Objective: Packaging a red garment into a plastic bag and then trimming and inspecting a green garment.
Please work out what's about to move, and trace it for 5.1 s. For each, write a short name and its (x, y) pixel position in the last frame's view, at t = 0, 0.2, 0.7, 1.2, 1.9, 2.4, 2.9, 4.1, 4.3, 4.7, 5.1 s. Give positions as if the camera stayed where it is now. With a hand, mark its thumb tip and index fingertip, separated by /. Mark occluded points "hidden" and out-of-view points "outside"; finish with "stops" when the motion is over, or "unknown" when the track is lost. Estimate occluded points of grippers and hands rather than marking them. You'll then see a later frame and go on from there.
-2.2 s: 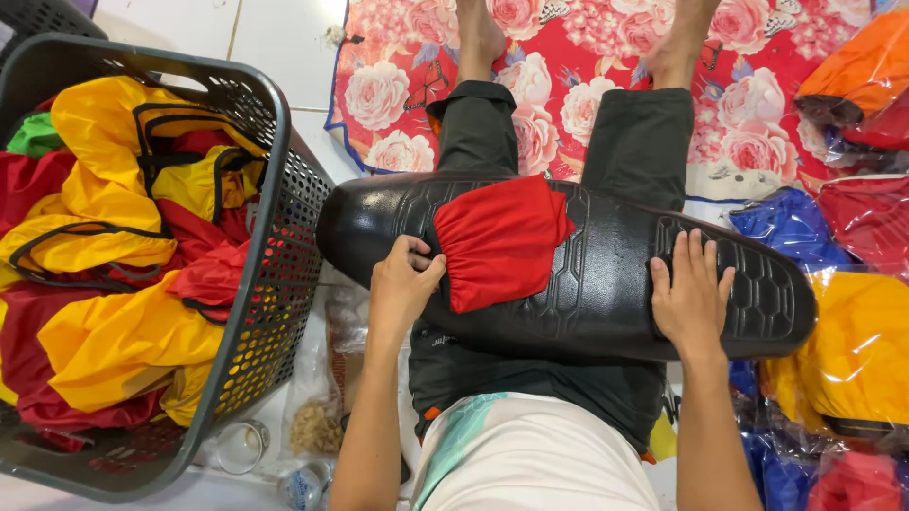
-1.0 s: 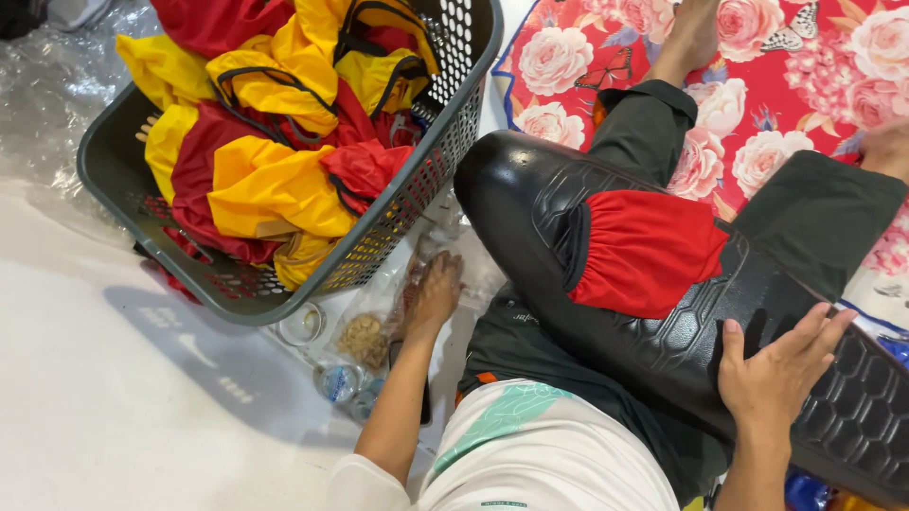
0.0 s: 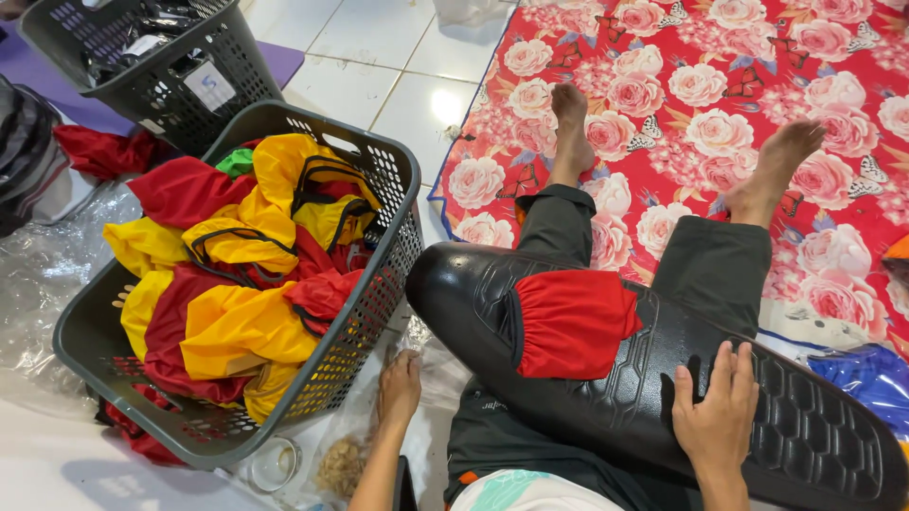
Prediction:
clear plastic bag: (429, 358) (434, 363) (463, 315) (481, 296) (509, 286) (551, 270) (569, 293) (481, 241) (409, 192) (464, 238) (472, 260)
left hand: (415, 362)/(418, 356) (422, 365)/(424, 355) (469, 344)/(466, 320) (364, 374)/(372, 364) (408, 251)/(408, 234) (430, 262)/(430, 246) (457, 250)/(457, 239) (371, 216)/(391, 209) (399, 213)/(404, 188) (492, 284)/(500, 262) (485, 294)/(488, 274)
right hand: (680, 372)/(729, 347) (683, 373)/(733, 350) (673, 390)/(709, 348) (611, 391)/(628, 318) (615, 314)/(608, 312) (677, 279)/(682, 266) (698, 273)/(697, 263) (665, 296)/(672, 259) (615, 323)/(613, 271) (547, 331)/(533, 270) (548, 328)/(542, 275)

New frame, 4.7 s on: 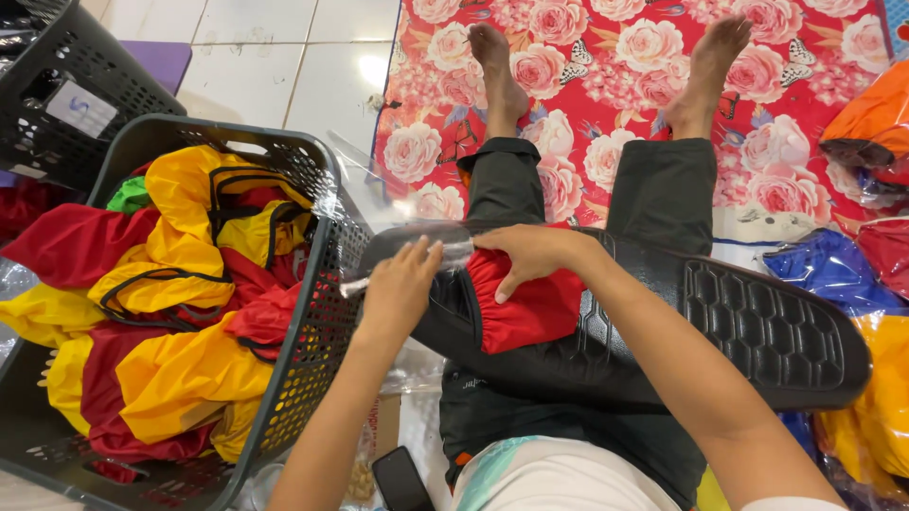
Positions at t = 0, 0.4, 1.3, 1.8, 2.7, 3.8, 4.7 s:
red garment: (525, 298) (528, 299) (620, 369) (555, 379) (557, 352) (540, 333) (534, 354)
clear plastic bag: (398, 227) (412, 248) (449, 271) (487, 261) (503, 241) (501, 254) (482, 271)
left hand: (436, 269)/(440, 244) (433, 279)/(431, 259) (487, 303)/(494, 285) (508, 327)/(556, 290) (552, 302)/(575, 266) (509, 290)/(510, 273) (503, 325)/(495, 281)
right hand: (501, 304)/(476, 245) (501, 302)/(487, 247) (630, 355)/(643, 332) (556, 352)/(546, 322) (569, 316)/(574, 300) (540, 290)/(553, 280) (539, 320)/(537, 306)

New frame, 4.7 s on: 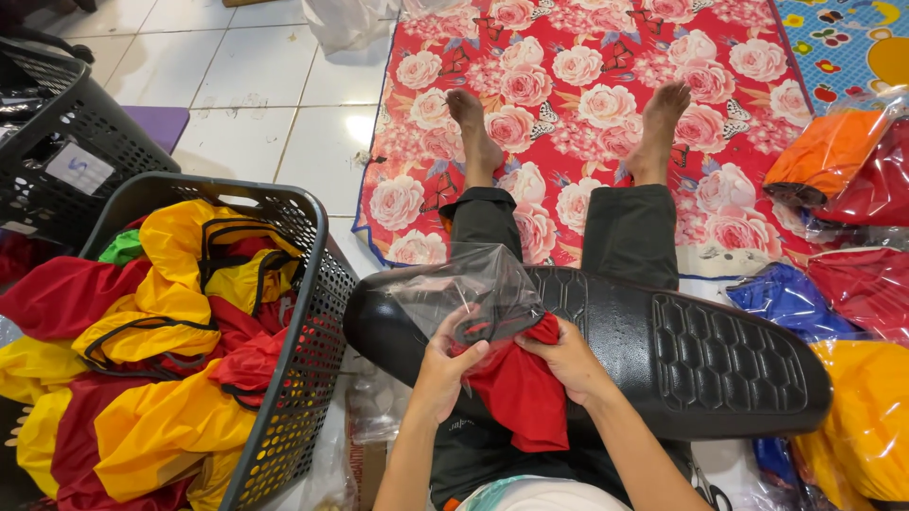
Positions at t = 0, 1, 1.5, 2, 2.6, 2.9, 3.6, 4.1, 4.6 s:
red garment: (517, 378) (524, 394) (528, 393) (523, 393) (504, 381) (496, 374) (496, 370) (476, 352) (473, 336)
clear plastic bag: (463, 298) (463, 308) (455, 317) (454, 327) (455, 337) (451, 337) (461, 339) (464, 343) (472, 350)
left hand: (485, 348)/(476, 308) (493, 372)/(496, 347) (492, 376)/(494, 368) (489, 394)/(490, 375) (485, 396)/(491, 392) (480, 391)/(487, 380) (487, 393)/(494, 379) (492, 398)/(500, 387) (490, 401)/(494, 393)
right hand: (519, 343)/(517, 330) (549, 385)/(544, 344) (551, 377)/(547, 335) (560, 423)/(561, 367) (546, 408)/(535, 348) (527, 396)/(527, 337) (540, 416)/(538, 350) (518, 394)/(517, 344) (522, 386)/(527, 338)

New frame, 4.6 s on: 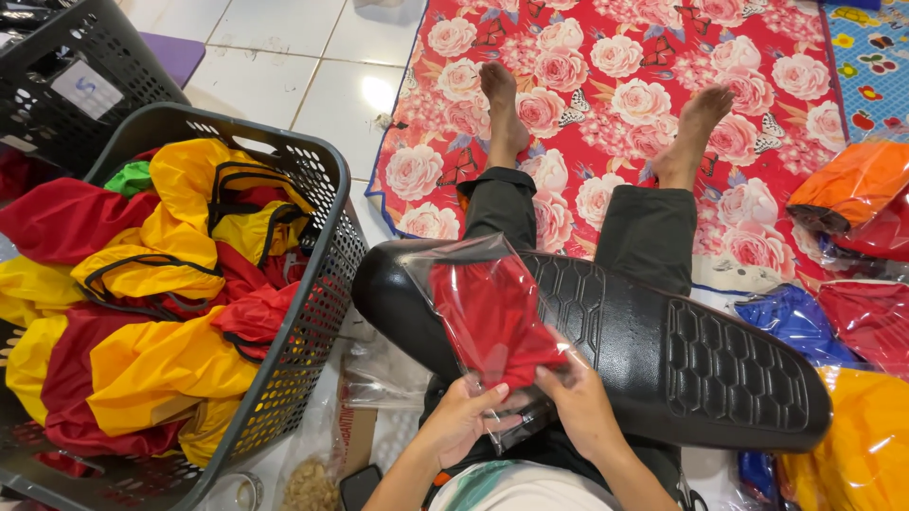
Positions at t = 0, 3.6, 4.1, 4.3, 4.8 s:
red garment: (493, 319) (511, 343) (508, 359) (540, 351) (678, 388)
clear plastic bag: (490, 334) (510, 357) (510, 370) (534, 357) (673, 395)
left hand: (503, 386)/(506, 379) (478, 399)/(502, 375) (476, 429)/(483, 418) (469, 421)/(484, 408) (495, 320)/(497, 297)
right hand: (537, 376)/(547, 329) (574, 365)/(579, 362) (553, 364)/(539, 350) (572, 364)/(567, 337) (732, 408)/(733, 374)

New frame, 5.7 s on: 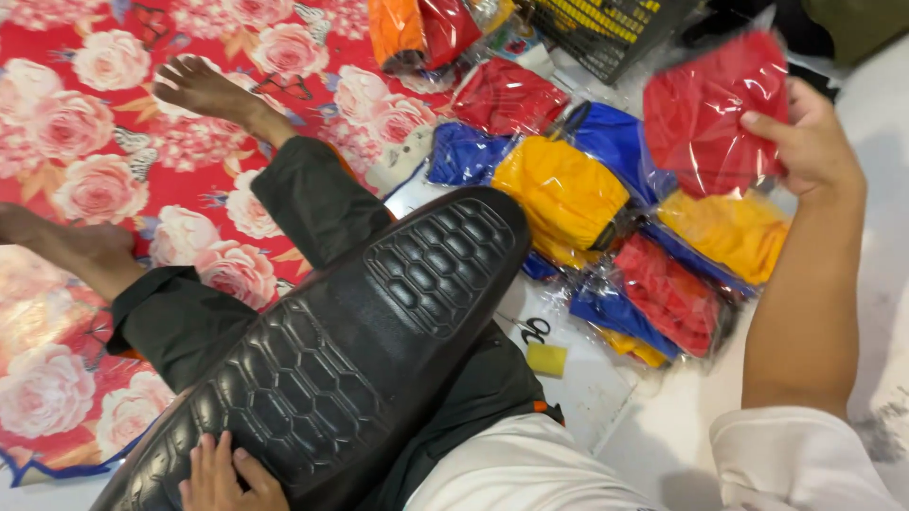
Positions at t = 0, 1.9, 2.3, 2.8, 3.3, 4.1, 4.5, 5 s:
left hand: (244, 454)/(226, 437) outside outside outside outside outside outside outside
right hand: (753, 122)/(760, 87) (337, 353)/(325, 305) (287, 462)/(252, 419) (290, 434)/(286, 389) (311, 416)/(286, 379) (325, 419)/(299, 384) (318, 425)/(292, 388) (323, 416)/(296, 380)

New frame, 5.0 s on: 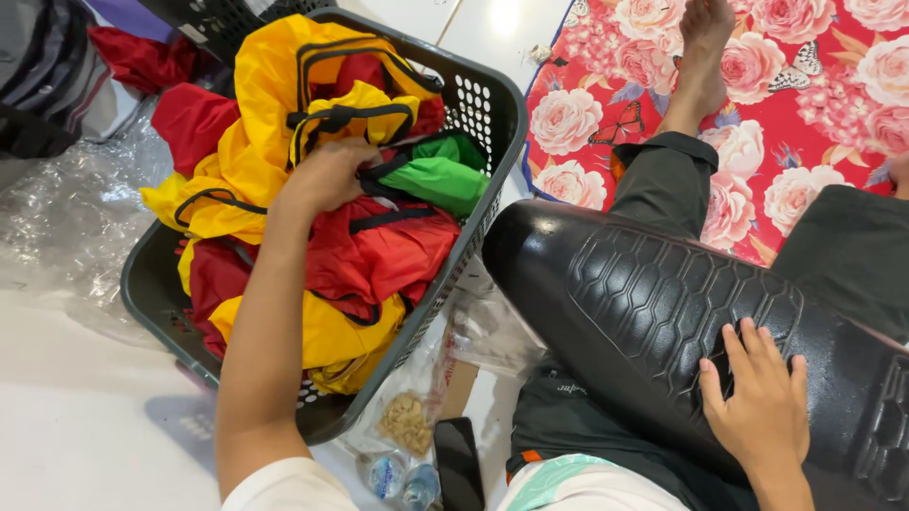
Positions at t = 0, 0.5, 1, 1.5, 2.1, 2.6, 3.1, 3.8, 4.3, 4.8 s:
green garment with black trim: (433, 175) (420, 175) (596, 159) (717, 324) (687, 318) (800, 236) (767, 189) (754, 209) (762, 209) (773, 200)
left hand: (362, 184)/(372, 172) (366, 202)/(350, 176) (589, 157)/(562, 110) (690, 428)/(711, 420) (730, 363)/(737, 345) (856, 148)/(863, 150) (805, 165)/(810, 172) (783, 166)/(795, 165) (782, 172)/(794, 167) (796, 199)/(805, 168)
right hand: (705, 366)/(730, 328) (706, 372)/(733, 336) (703, 388)/(727, 343) (862, 447)/(896, 437) (775, 301)/(765, 270) outside (866, 194)/(868, 183) (854, 222)/(851, 215) (882, 213)/(863, 205) (856, 208)/(871, 197)

